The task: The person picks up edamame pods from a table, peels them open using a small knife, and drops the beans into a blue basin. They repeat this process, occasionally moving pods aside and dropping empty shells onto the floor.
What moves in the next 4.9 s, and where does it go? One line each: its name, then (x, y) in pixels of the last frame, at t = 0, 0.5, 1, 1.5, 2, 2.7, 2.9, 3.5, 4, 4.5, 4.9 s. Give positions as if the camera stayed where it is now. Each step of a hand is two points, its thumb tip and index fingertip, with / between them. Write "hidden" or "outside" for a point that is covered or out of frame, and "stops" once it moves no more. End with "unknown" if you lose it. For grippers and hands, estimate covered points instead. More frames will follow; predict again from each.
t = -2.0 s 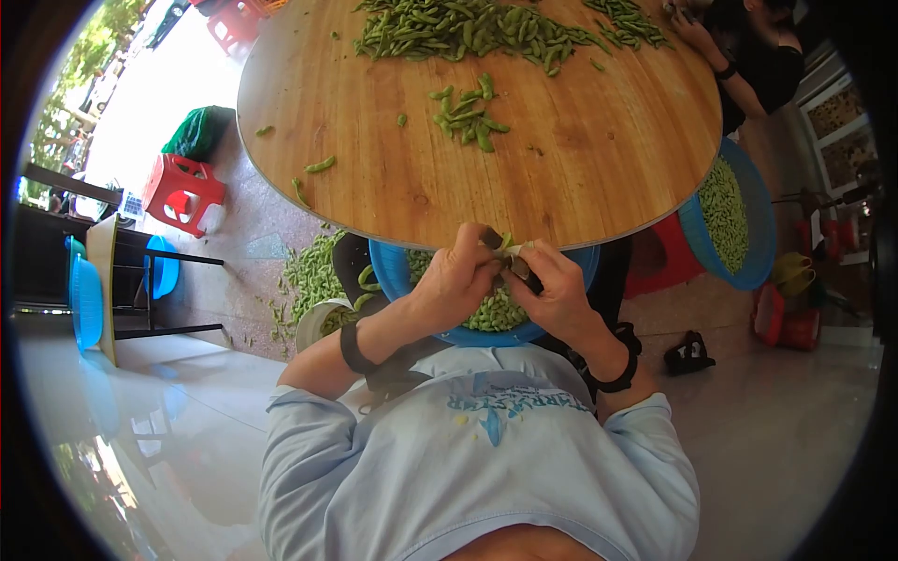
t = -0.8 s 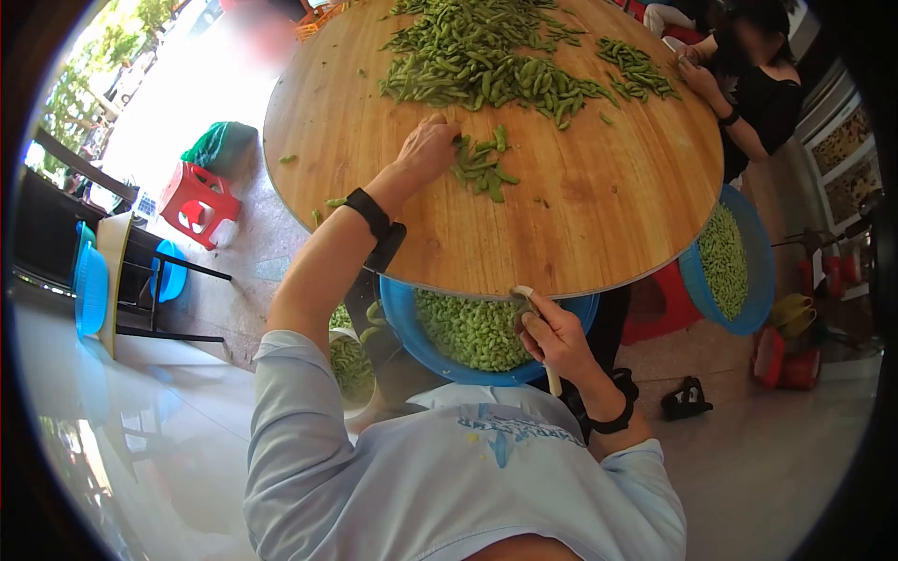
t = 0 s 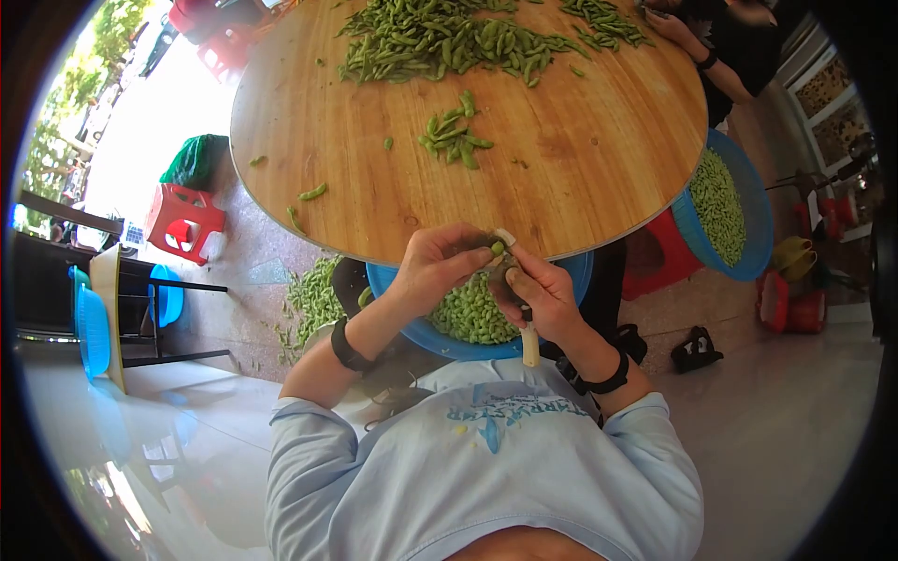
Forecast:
small knife with cream handle: (526, 317) (520, 284) (543, 323) (540, 317) (537, 325) (531, 299) (532, 292) (531, 295) (533, 311) (519, 315) (521, 319)
green edamame pod: (498, 250) (497, 265) (510, 257) (493, 254) (502, 267) (503, 274) (506, 272) hidden hidden hidden hidden
green edamame pod: hidden hidden hidden hidden hidden hidden hidden (428, 133) (423, 184) (489, 240) (492, 243)
left hand: (485, 256)/(492, 248) (485, 253)/(495, 255) (496, 263)/(498, 242) (488, 267)/(491, 248) (496, 277)/(496, 268) (496, 272)/(499, 272) (496, 280)/(499, 277) (413, 145)/(423, 134) (419, 192)/(421, 171) (479, 252)/(478, 253) (479, 257)/(478, 257)
right hand: (515, 272)/(493, 237) (511, 278)/(498, 243) (526, 272)/(505, 259) (525, 279)/(512, 242) (518, 288)/(498, 260) (506, 297)/(503, 267) (508, 286)/(511, 262) (503, 295)/(500, 274) (519, 268)/(500, 245) (509, 263)/(484, 237) (511, 262)/(485, 247)

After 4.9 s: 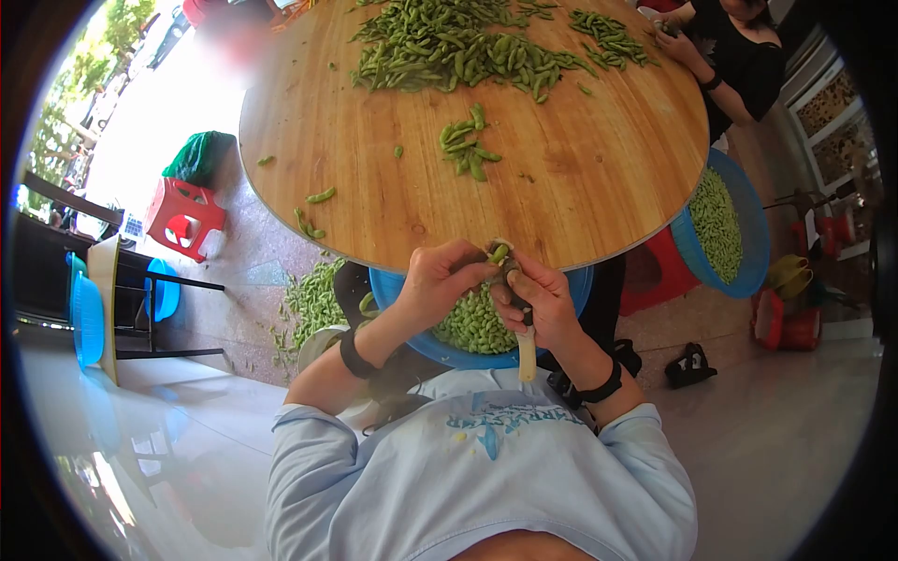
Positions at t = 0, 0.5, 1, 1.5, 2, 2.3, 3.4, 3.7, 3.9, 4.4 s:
small knife with cream handle: (525, 328) (538, 336) (535, 333) (525, 292) (515, 305) (532, 288) (539, 318) (535, 320) (532, 318) (546, 320)
green edamame pod: (500, 254) (506, 261) (507, 255) (508, 271) (500, 293) (466, 299) hidden hidden hidden hidden
green edamame pod: hidden hidden hidden hidden hidden hidden (514, 243) (505, 249) (504, 255) (496, 274)
left hand: (486, 267)/(484, 267) (492, 268)/(491, 272) (492, 271)/(495, 266) (493, 294)/(496, 282) (480, 309)/(476, 306) (458, 310)/(465, 302) (508, 257)/(508, 251) (496, 261)/(497, 254) (494, 264)/(495, 260) (485, 282)/(486, 276)
right hand: (518, 273)/(493, 258) (529, 275)/(505, 264) (528, 272)/(509, 264) (504, 286)/(515, 254) (503, 301)/(503, 277) (519, 293)/(519, 274) (530, 266)/(510, 236) (524, 270)/(503, 243) (517, 275)/(502, 248) (523, 290)/(521, 257)

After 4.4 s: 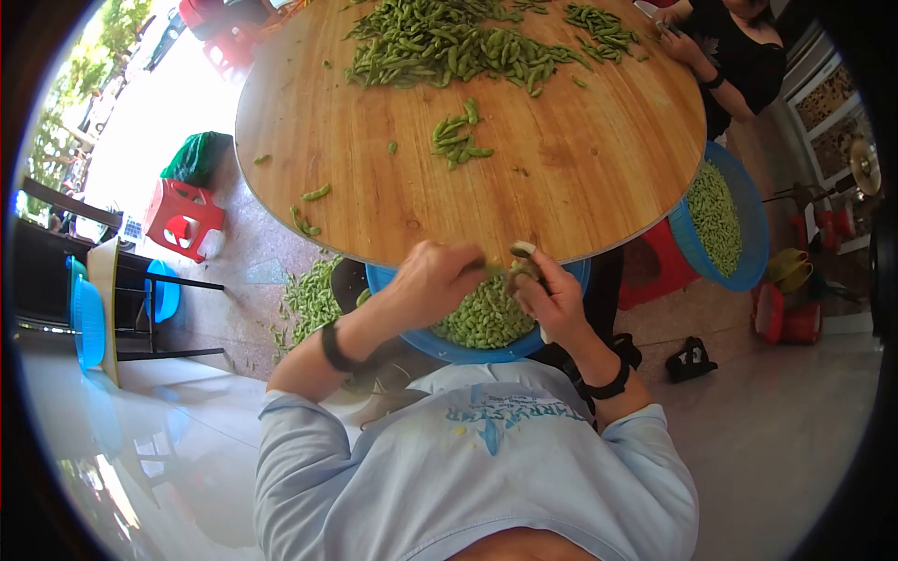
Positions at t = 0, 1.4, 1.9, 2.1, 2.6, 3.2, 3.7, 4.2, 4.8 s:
small knife with cream handle: (542, 314) (517, 255) (528, 316) (527, 318) (528, 316) (528, 320) (528, 321) (530, 332) (521, 332)
green edamame pod: hidden (507, 240) (505, 242) (506, 245) (505, 248) (512, 248) (505, 253) (503, 277) (497, 251)
left hand: (479, 276)/(480, 270) (503, 242)/(507, 224) (484, 246)/(487, 234) (487, 252)/(492, 245) (483, 249)/(488, 247) (499, 253)/(504, 251) (494, 259)/(499, 252) (482, 268)/(487, 273) (485, 259)/(482, 251)
right hand: (518, 284)/(516, 251) (513, 257)/(513, 220) (525, 257)/(501, 236) (523, 267)/(499, 243) (520, 261)/(501, 244) (525, 266)/(503, 248) (522, 270)/(499, 262) (524, 281)/(495, 272) (516, 263)/(497, 264)

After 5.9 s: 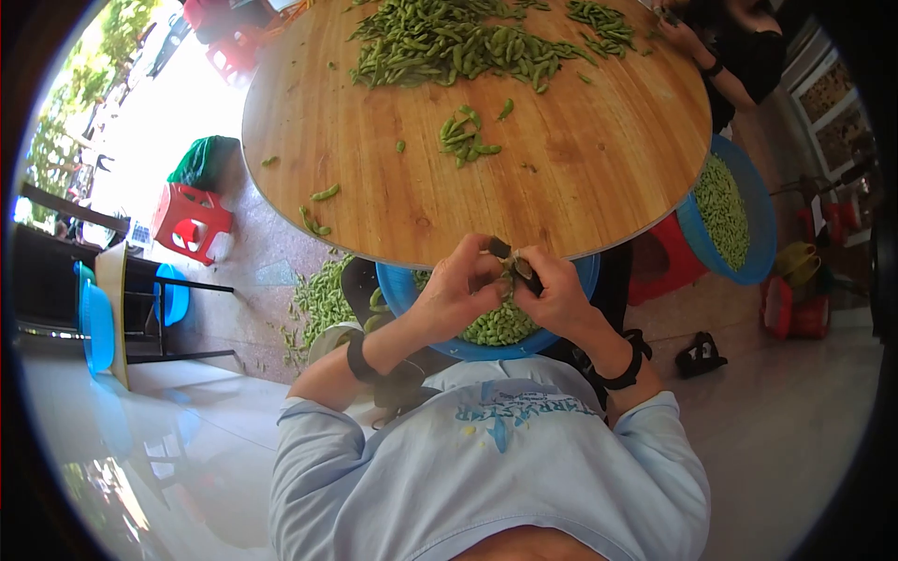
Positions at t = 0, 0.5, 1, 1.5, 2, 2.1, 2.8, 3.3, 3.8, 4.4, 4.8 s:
small knife with cream handle: (532, 280) (533, 277) (526, 288) (540, 299) (554, 310) (548, 313) (535, 277) (549, 284) (556, 308) (539, 303) (535, 302)
green edamame pod: (507, 272) (498, 271) (483, 291) hidden hidden hidden hidden hidden hidden hidden hidden
green edamame pod: hidden hidden hidden hidden (528, 235) (521, 237) (511, 254) hidden hidden hidden hidden
green edamame pod: hidden hidden hidden hidden hidden hidden hidden hidden (462, 129) (514, 220) (510, 223)
left hand: (500, 286)/(499, 253) (486, 292)/(486, 253) (464, 316)/(474, 294) (480, 154)/(486, 145) (517, 240)/(521, 235) (510, 242)/(515, 236) (505, 244)/(512, 243) (405, 258)/(405, 249) (451, 138)/(453, 131) (503, 233)/(503, 212) (500, 240)/(502, 224)
right hand: (516, 280)/(516, 263) (509, 282)/(510, 259) (515, 290)/(513, 275) (518, 290)/(517, 278) (555, 246)/(531, 226) (542, 257)/(516, 240) (513, 274)/(512, 240) (526, 288)/(523, 266) (540, 271)/(527, 251) (537, 239)/(514, 223) (528, 241)/(505, 227)

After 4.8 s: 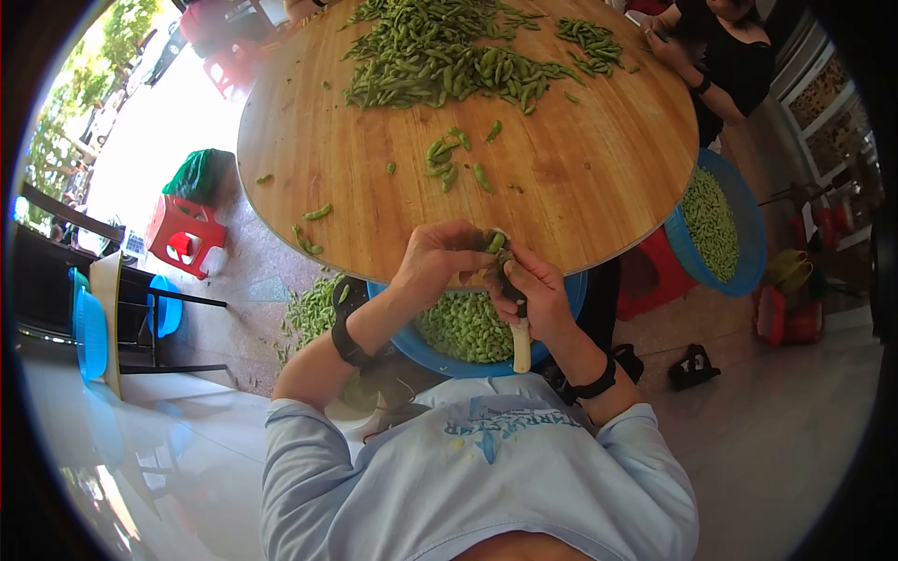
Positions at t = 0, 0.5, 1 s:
green edamame pod: (495, 244) (491, 264) (497, 261)

